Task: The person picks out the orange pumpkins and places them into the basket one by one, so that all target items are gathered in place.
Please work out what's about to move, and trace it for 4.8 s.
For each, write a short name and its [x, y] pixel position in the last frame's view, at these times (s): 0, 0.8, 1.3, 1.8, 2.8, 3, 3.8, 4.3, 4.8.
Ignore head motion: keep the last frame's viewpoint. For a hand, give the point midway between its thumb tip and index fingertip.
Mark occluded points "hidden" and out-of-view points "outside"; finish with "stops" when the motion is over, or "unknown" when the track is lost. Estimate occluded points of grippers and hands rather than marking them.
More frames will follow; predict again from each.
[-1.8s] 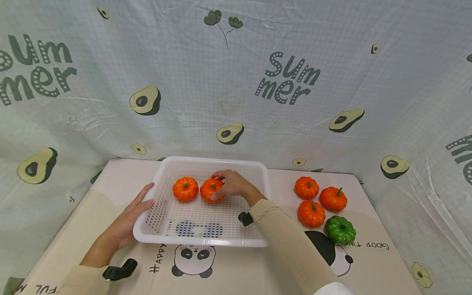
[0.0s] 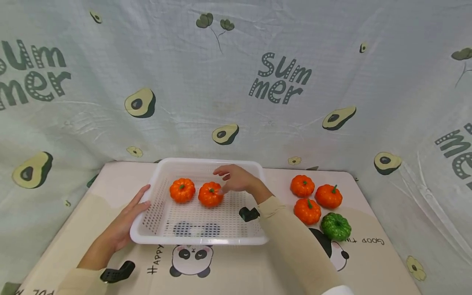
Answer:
right hand: [214, 182] [235, 170] [245, 169] [256, 167] [277, 167] [281, 168] [295, 171] [301, 174] [305, 177]

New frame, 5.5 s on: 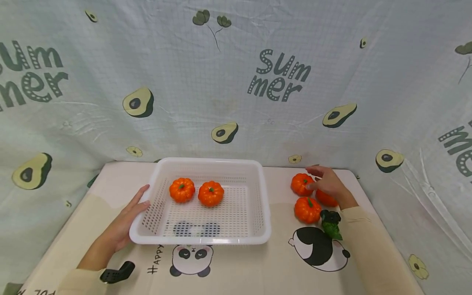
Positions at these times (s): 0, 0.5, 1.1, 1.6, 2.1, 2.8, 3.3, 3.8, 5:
small orange pumpkin: [302, 184] [302, 184] [301, 184] [302, 183] [301, 183] [296, 182] [292, 182] [289, 181] [277, 180]
right hand: [302, 178] [299, 181] [296, 183] [296, 181] [295, 181] [291, 180] [288, 180] [284, 179] [273, 177]

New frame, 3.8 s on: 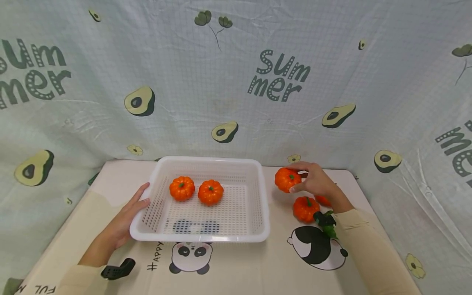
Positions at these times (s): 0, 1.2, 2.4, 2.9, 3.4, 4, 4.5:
small orange pumpkin: [288, 179] [277, 178] [263, 176] [256, 177] [251, 177] [246, 179] [244, 180]
right hand: [283, 179] [272, 176] [259, 176] [252, 176] [247, 176] [243, 178] [240, 179]

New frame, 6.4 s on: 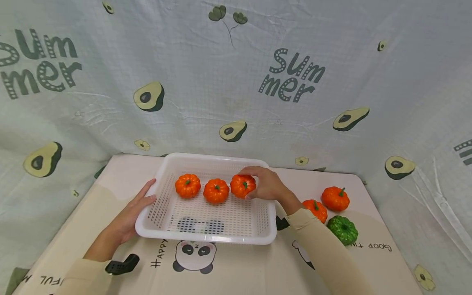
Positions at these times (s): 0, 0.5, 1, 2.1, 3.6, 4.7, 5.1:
right hand: [239, 186] [239, 187] [238, 188] [240, 189] [273, 174] [305, 175] [314, 176]

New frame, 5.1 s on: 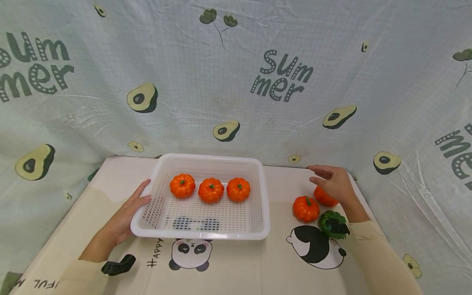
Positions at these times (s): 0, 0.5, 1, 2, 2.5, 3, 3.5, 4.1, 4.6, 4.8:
orange pumpkin with long stem: [325, 196] [325, 196] [325, 196] [326, 195] [324, 192] [322, 189] [319, 186] [312, 184] [306, 181] [304, 182]
right hand: [306, 173] [315, 177] [326, 183] [325, 194] [323, 191] [321, 188] [317, 185] [312, 182] [307, 180] [304, 180]

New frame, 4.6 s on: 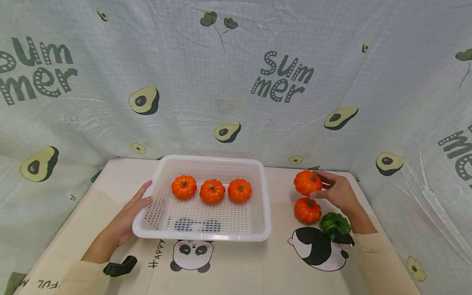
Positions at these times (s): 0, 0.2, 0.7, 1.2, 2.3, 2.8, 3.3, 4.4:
orange pumpkin with long stem: [308, 183] [305, 183] [301, 183] [293, 183] [275, 185] [266, 185] [257, 185] [233, 190]
right hand: [309, 182] [306, 182] [302, 182] [294, 182] [276, 184] [265, 184] [256, 183] [232, 190]

